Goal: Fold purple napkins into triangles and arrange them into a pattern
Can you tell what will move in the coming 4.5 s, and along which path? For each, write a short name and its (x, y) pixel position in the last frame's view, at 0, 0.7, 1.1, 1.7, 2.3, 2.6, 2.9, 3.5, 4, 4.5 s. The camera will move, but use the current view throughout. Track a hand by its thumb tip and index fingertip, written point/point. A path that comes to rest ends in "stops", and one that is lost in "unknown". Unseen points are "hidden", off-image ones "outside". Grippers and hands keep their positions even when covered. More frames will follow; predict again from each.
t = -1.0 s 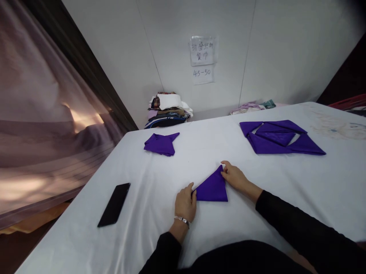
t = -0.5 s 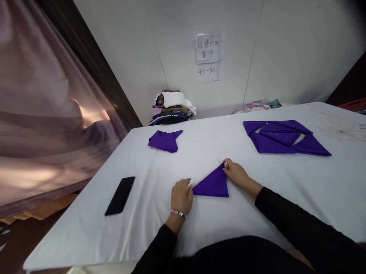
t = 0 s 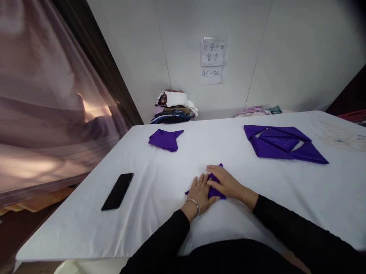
left hand: (219, 198)/(213, 178) (213, 201)/(205, 181) (194, 203)/(182, 186) (200, 209)/(194, 189) (216, 198)/(211, 179) (215, 195)/(211, 177) (215, 195)/(211, 176) (220, 198)/(212, 179) (212, 200)/(206, 181) (218, 201)/(208, 179)
right hand: (211, 182)/(206, 170) (213, 175)/(210, 163) (213, 175)/(210, 164) (211, 174)/(210, 162) (212, 171)/(210, 160) (216, 160)/(217, 150) (204, 179)/(200, 166) (206, 173)/(203, 159) (206, 176)/(202, 165) (206, 177)/(203, 166)

